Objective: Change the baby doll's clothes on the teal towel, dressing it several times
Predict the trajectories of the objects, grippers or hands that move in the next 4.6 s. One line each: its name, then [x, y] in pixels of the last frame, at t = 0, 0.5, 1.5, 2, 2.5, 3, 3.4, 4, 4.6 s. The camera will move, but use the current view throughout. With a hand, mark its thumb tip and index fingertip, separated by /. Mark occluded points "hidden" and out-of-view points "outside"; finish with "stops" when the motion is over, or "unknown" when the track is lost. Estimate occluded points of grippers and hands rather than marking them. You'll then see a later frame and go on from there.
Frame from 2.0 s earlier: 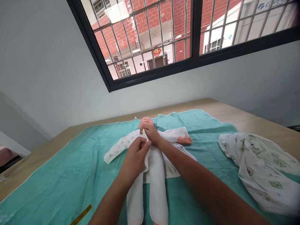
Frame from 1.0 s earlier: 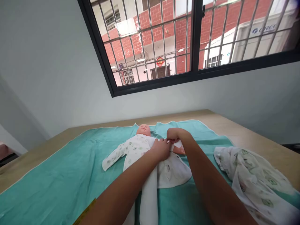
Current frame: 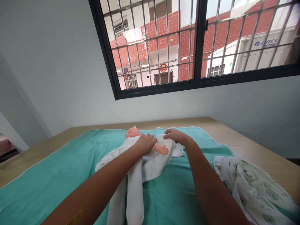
white printed baby shirt: [145, 160] [147, 157] [136, 155] [135, 153] [136, 155] [135, 157] [138, 154] [135, 156] [125, 157]
left hand: [150, 146]/[153, 144] [148, 144]/[151, 141] [160, 151]/[157, 143] unknown
right hand: [163, 140]/[164, 138] [163, 131]/[160, 129] [152, 128]/[150, 127] [149, 126]/[148, 126] [136, 143]/[134, 139] [139, 157]/[144, 153] [124, 184]/[129, 181] [124, 171]/[129, 171] [124, 158]/[130, 158]

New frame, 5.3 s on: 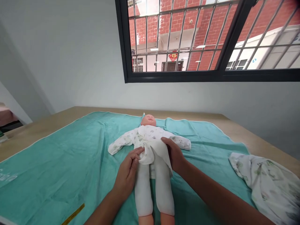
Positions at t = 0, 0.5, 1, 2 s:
left hand: [138, 159]/[143, 156] [141, 164]/[143, 170] [145, 129]/[144, 127] [150, 134]/[151, 133]
right hand: [162, 139]/[152, 142] [148, 160]/[161, 165] [151, 150]/[162, 159] [153, 144]/[159, 156]

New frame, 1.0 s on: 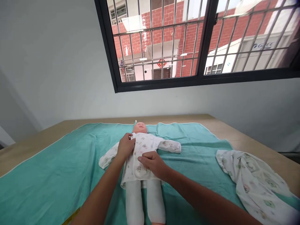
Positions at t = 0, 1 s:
left hand: [135, 137]/[134, 135] [139, 141]/[140, 140]
right hand: [138, 158]/[149, 165] [141, 152]/[148, 162]

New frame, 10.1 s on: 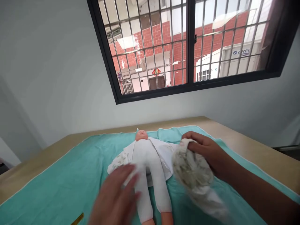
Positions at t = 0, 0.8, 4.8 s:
white printed baby pants: [195, 175] [172, 206] outside
left hand: [148, 194]/[152, 174] [151, 218]/outside outside
right hand: [182, 143]/[183, 146] [197, 151]/[184, 142] [167, 213]/[166, 218]

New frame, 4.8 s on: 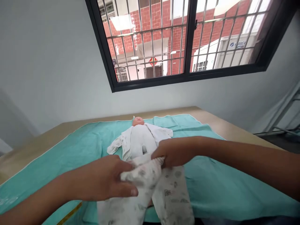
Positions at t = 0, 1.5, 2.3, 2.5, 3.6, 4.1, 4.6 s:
white printed baby pants: [150, 187] [154, 153] [148, 151] [146, 150] [163, 188] [157, 187] [152, 181]
left hand: [134, 189]/[124, 187] [155, 135]/[157, 136] [151, 136]/[152, 132] [148, 133]/[149, 131] [160, 189]/[163, 179] [157, 179]/[160, 166] [153, 160]/[155, 153]
right hand: [162, 169]/[161, 173] [156, 133]/[150, 137] [155, 131]/[150, 137] [154, 145]/[151, 145] [171, 190]/[164, 179] [166, 177]/[157, 165] [168, 164]/[162, 157]

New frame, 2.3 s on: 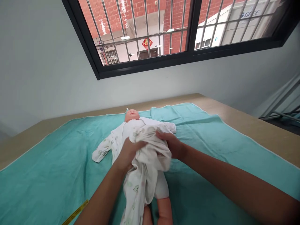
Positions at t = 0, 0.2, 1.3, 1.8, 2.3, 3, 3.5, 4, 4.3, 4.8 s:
baby doll: [135, 130] [135, 130] [135, 130] [138, 147] [139, 148] [136, 145] stops
white printed baby pants: [145, 166] [143, 165] outside outside outside outside [145, 216] [139, 221] [132, 220] [129, 210]
left hand: [151, 142]/[151, 133] [144, 138]/[147, 133] outside/[172, 213] [164, 223]/[168, 194] [156, 194]/[157, 170] [141, 184]/[147, 170] [136, 170]/[139, 170] [130, 183]/[128, 186] [124, 173]/[131, 159] [122, 188]/[127, 176]
right hand: [155, 133]/[148, 140] [155, 158]/[150, 154] outside/[172, 209] [178, 213]/[162, 191] [182, 196]/[170, 178] [141, 198]/[144, 178] [159, 173]/[148, 157] [130, 174]/[132, 169] [131, 188]/[125, 176] [128, 166]/[123, 160]

